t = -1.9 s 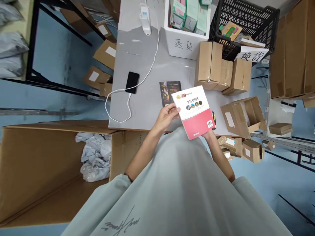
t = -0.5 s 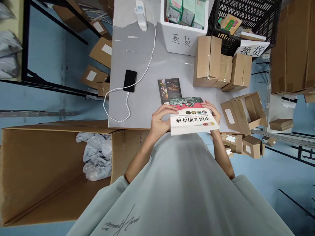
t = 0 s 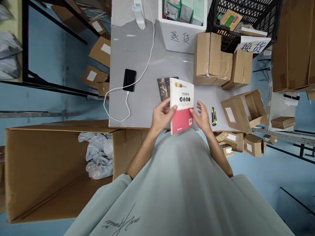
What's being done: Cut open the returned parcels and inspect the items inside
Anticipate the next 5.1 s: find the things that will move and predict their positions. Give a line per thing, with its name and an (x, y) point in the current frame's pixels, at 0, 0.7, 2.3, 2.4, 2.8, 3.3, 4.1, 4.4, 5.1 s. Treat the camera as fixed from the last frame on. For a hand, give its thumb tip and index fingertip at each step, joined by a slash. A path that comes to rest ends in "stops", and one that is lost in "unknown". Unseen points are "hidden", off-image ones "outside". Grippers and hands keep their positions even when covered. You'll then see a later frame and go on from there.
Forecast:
pink and white book: (182, 105) (185, 110) (168, 110) (174, 108) (173, 107) (180, 103) (231, 25) (226, 18) (226, 18)
left hand: (179, 106)/(176, 97) (175, 106)/(173, 103) unknown
right hand: (190, 108)/(194, 101) (197, 101)/(186, 100) (178, 109)/(176, 108) (181, 108)/(179, 107) (182, 113)/(184, 109) (191, 113)/(191, 112) (247, 36)/(249, 35) (243, 27)/(248, 28) (181, 98)/(183, 97)

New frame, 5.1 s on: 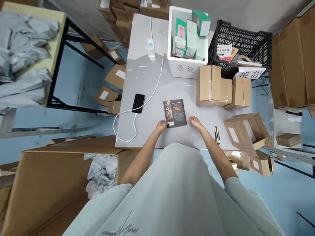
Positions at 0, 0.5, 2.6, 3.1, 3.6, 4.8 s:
dark paperback with dragon cover: (175, 113) (173, 122) (208, 146) (210, 150) (199, 141) (195, 151)
left hand: (171, 121)/(167, 121) (171, 131)/(168, 129) (211, 161)/(213, 155) (197, 151)/(191, 139) (191, 154)/(189, 144) (184, 143)/(184, 138)
right hand: (187, 119)/(189, 118) (179, 129)/(185, 131) unknown

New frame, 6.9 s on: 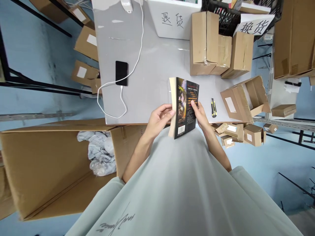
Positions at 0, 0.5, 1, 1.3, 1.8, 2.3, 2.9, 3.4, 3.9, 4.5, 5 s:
dark paperback with dragon cover: (185, 107) (196, 108) (184, 97) (182, 98) (188, 97) (191, 100) (206, 68) (224, 11) (220, 0) stops
left hand: (175, 110)/(175, 108) (187, 109)/(182, 99) (185, 108)/(183, 100) (168, 102)/(168, 99) (157, 103)/(160, 99) (177, 106)/(179, 100) (219, 57)/(213, 57) outside/(228, 1) (214, 24)/(212, 21) (209, 100)/(205, 98) (216, 108)/(212, 105)

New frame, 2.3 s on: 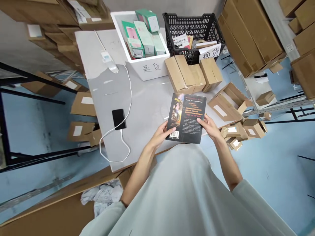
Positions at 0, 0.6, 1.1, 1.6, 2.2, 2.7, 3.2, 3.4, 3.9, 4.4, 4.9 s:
dark paperback with dragon cover: (186, 118) (188, 89) (185, 48) (180, 42) stops
open empty cardboard box: (230, 104) (230, 104) (230, 104) (230, 104) (230, 104) (230, 104) (230, 104) (229, 100) (259, 114) (286, 135) (253, 152)
left hand: (176, 128)/(176, 122) (194, 81)/(189, 82) (189, 39)/(185, 44) (182, 60)/(179, 58) (200, 112)/(197, 112) (209, 117)/(205, 115) (212, 94)/(206, 93) (217, 89)/(212, 92) (247, 107)/(242, 107) (276, 123)/(272, 123) (292, 134)/(285, 134)
right hand: (197, 118)/(193, 112) (205, 89)/(200, 92) (204, 39)/(201, 42) (201, 57)/(200, 59) (226, 100)/(222, 101) (242, 128)/(238, 127) (240, 119)/(233, 117) (237, 114)/(231, 113) (264, 132)/(258, 129) (287, 155)/(283, 152) (302, 168)/(295, 162)

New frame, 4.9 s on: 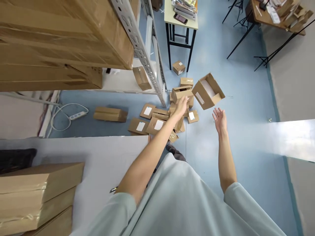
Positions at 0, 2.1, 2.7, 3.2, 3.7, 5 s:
long taped cardboard parcel: (47, 224) outside (94, 233) (81, 205) (68, 214) (102, 227)
left hand: (187, 96)/(187, 95) outside outside outside outside outside
right hand: (224, 110)/(218, 107) outside outside (61, 227)/(63, 207) (47, 233)/(45, 220) outside/(80, 231)

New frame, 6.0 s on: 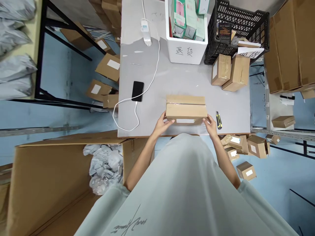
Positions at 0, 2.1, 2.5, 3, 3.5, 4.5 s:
long taped cardboard parcel: (186, 109) (192, 116) (191, 113) (192, 109) (191, 108) (191, 111)
left hand: (173, 119)/(169, 111) (181, 128)/(177, 116) (180, 122)/(175, 115) (177, 116)/(174, 111) (177, 111)/(175, 108) (174, 112)/(171, 111)
right hand: (203, 118)/(204, 113) (208, 120)/(205, 115) (207, 123)/(205, 115) (209, 116)/(207, 113) (208, 107)/(204, 108) (207, 111)/(206, 115)

